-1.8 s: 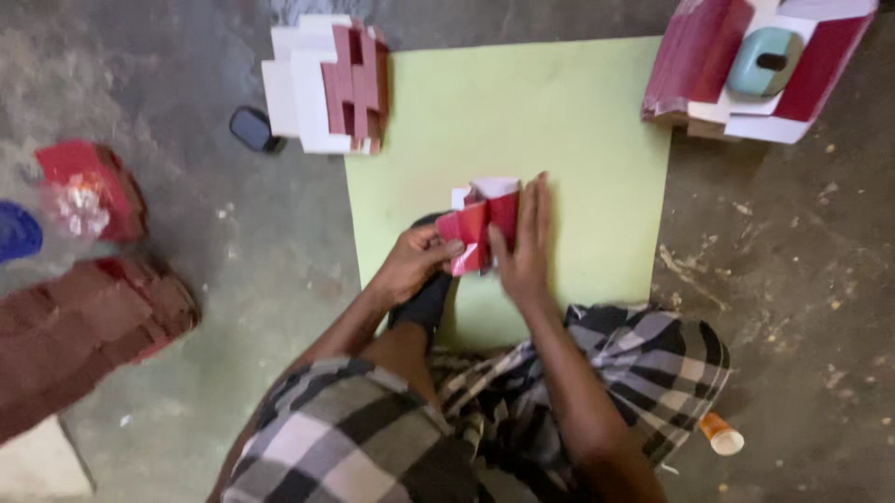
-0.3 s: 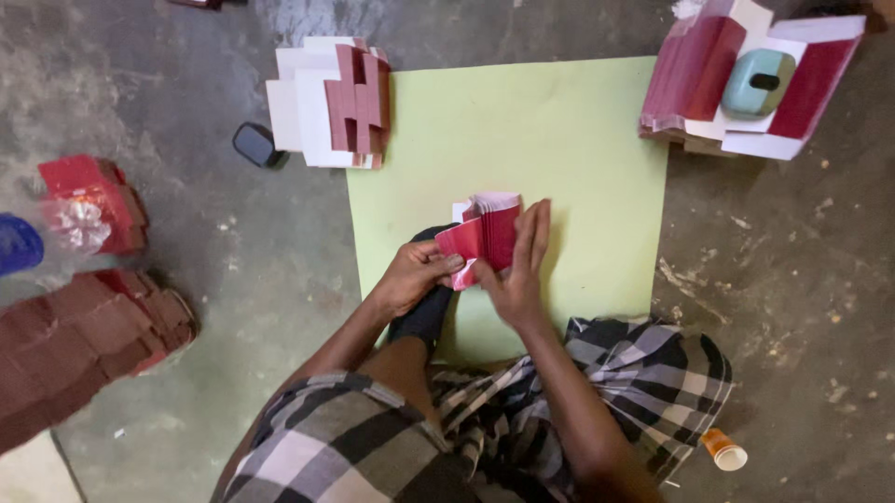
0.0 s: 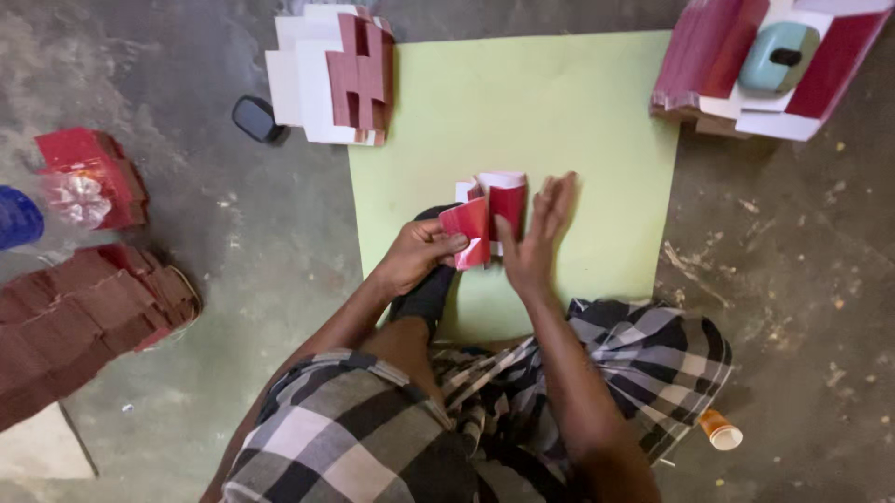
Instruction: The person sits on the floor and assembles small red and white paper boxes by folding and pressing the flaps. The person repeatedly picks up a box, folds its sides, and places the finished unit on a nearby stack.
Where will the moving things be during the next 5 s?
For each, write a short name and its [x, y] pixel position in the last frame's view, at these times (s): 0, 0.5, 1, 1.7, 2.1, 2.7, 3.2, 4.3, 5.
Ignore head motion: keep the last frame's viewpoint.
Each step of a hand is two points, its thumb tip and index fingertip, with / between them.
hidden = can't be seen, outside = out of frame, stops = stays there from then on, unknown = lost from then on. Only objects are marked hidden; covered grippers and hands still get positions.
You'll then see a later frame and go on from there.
bundle of red and white paper box blanks: [487, 218] [486, 237] [489, 228] [484, 222] [488, 222] [487, 234] [477, 222] [492, 238] [490, 231]
right hand: [495, 233]/[550, 197] [492, 235]/[546, 195] [483, 242]/[544, 195] [494, 236]/[551, 195] [483, 245]/[547, 199] [489, 239]/[549, 190] [485, 253]/[545, 204] stops

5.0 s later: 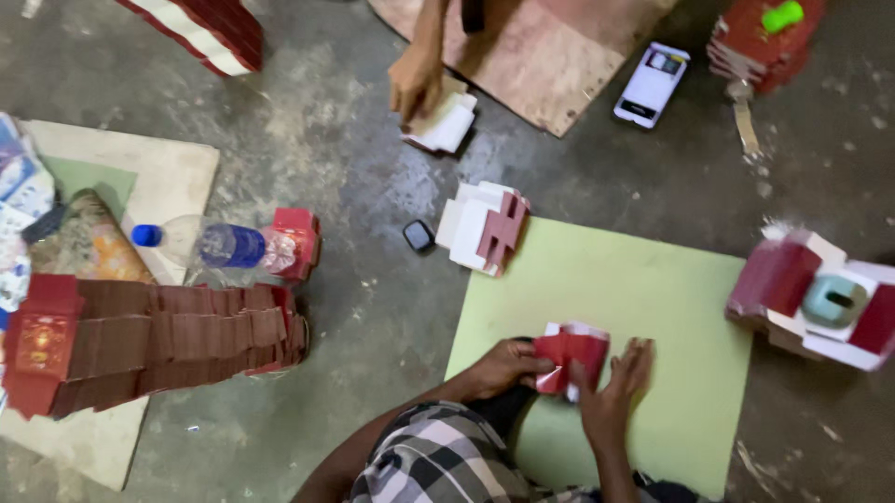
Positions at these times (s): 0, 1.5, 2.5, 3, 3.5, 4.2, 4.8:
bundle of red and white paper box blanks: [573, 359] [585, 348] [577, 357] [583, 355] [587, 342] [552, 344] [643, 381]
left hand: [550, 370]/[558, 373] [566, 360]/[569, 324] [568, 396]/[602, 331] [571, 398]/[590, 319] [571, 395]/[589, 318] [542, 333]/[540, 345] [642, 333]/[652, 319]
right hand: [571, 373]/[634, 343] [573, 380]/[578, 368] [596, 334]/[591, 323] [635, 322]/[626, 305] [630, 344]/[631, 331] [593, 364]/[561, 365] [657, 405]/[673, 391]

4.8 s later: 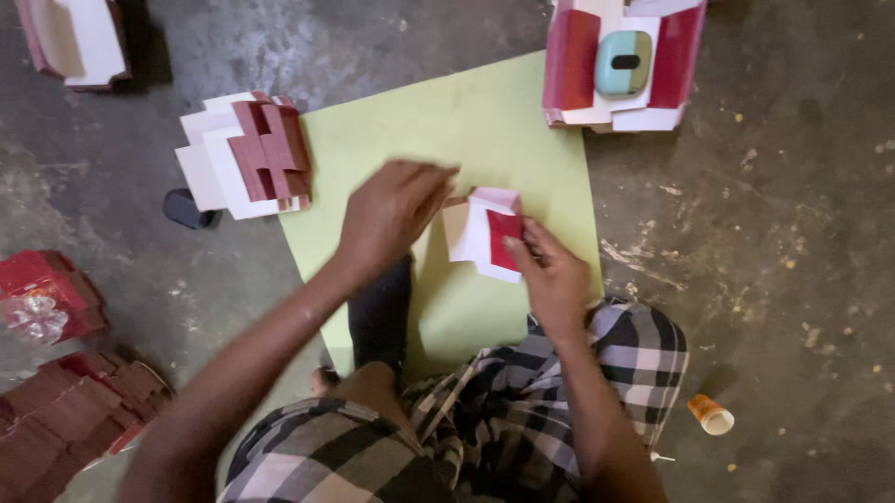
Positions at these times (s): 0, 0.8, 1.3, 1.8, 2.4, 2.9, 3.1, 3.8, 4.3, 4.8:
bundle of red and white paper box blanks: [487, 233] [482, 218] [426, 147] [441, 139] [568, 170] [588, 174] stops
bundle of red and white paper box blanks: [235, 168] [235, 168] [235, 168] [235, 168] [235, 168] [235, 168] [235, 168] [222, 177] [256, 223] [416, 297]
left hand: [447, 194]/[450, 172] [458, 208]/[462, 190] [410, 142]/[405, 131] [426, 141]/[414, 128] [530, 177]/[530, 158] [539, 211]/[552, 182] [538, 209]/[552, 182] [237, 188]/[211, 172] [271, 248]/[268, 230] [404, 287]/[415, 254]
right hand: [512, 246]/[525, 222] [506, 217]/[509, 194] [448, 145]/[464, 125] [463, 143]/[476, 126] [588, 180]/[592, 168] [602, 176]/[618, 162] [603, 179]/[657, 151] [512, 213]/[513, 206] [358, 302]/[367, 257] [452, 279]/[442, 255]

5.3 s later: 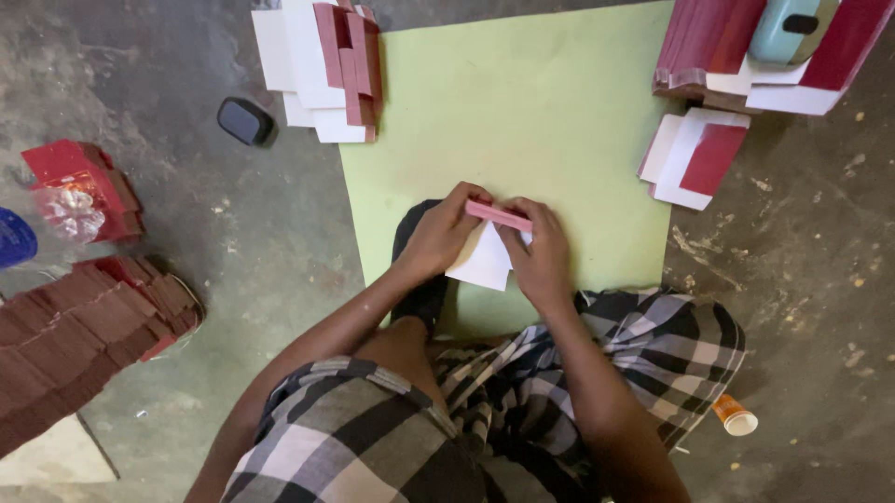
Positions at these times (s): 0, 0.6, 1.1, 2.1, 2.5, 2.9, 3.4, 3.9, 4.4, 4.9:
bundle of red and white paper box blanks: [489, 245] [508, 202] [489, 203] [475, 208] [454, 217] [455, 228] [475, 225] [454, 216] [468, 219] [467, 227]
left hand: [484, 220]/[484, 200] [491, 185]/[474, 144] [479, 233]/[503, 201] [489, 233]/[490, 219] [480, 220]/[477, 232] [473, 232]/[473, 227] [481, 236]/[483, 226] [467, 235]/[470, 212] [467, 235]/[471, 213] [468, 237]/[472, 219]
right hand: [504, 227]/[516, 204] [530, 197]/[528, 184] [519, 222]/[528, 218] [517, 238]/[518, 238] [472, 258]/[470, 243] [528, 264]/[499, 281] [513, 250]/[514, 237] [501, 226]/[517, 197] [500, 221]/[508, 198] [502, 224]/[517, 196]

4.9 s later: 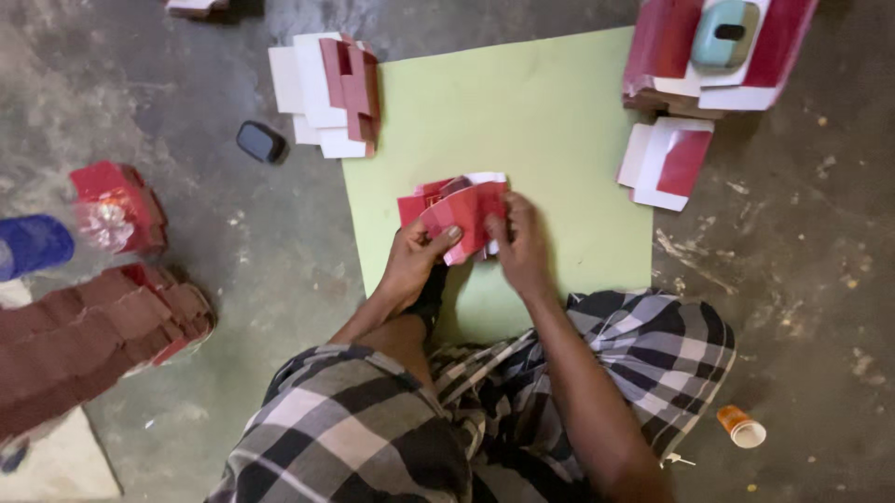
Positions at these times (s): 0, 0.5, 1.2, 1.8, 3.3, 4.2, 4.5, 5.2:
left hand: [457, 226]/[461, 211] [448, 217]/[444, 194] [462, 226]/[470, 219] [464, 213]/[457, 189] [454, 225]/[460, 216] stops
right hand: [490, 217]/[504, 190] [488, 240]/[496, 204] [495, 221]/[500, 201] [496, 212]/[499, 193] [483, 219]/[493, 199] [493, 211]/[503, 190] stops

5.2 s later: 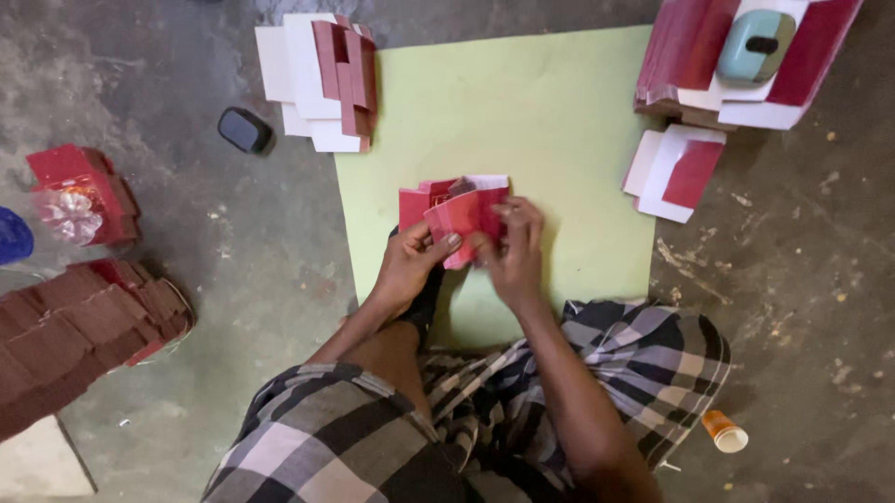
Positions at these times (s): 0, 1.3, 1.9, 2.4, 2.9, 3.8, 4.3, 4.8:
left hand: [458, 235]/[465, 218] [461, 226]/[462, 219] [460, 227]/[462, 227] [466, 231]/[464, 235] [462, 228]/[462, 231] [460, 235]/[461, 238] [462, 233]/[461, 235] [467, 235]/[462, 242]
right hand: [493, 220]/[506, 203] [522, 307]/[500, 315] [489, 213]/[505, 193] [493, 225]/[505, 208] [489, 221]/[503, 201] [489, 223]/[496, 208] [488, 226]/[499, 207] [492, 225]/[503, 210]

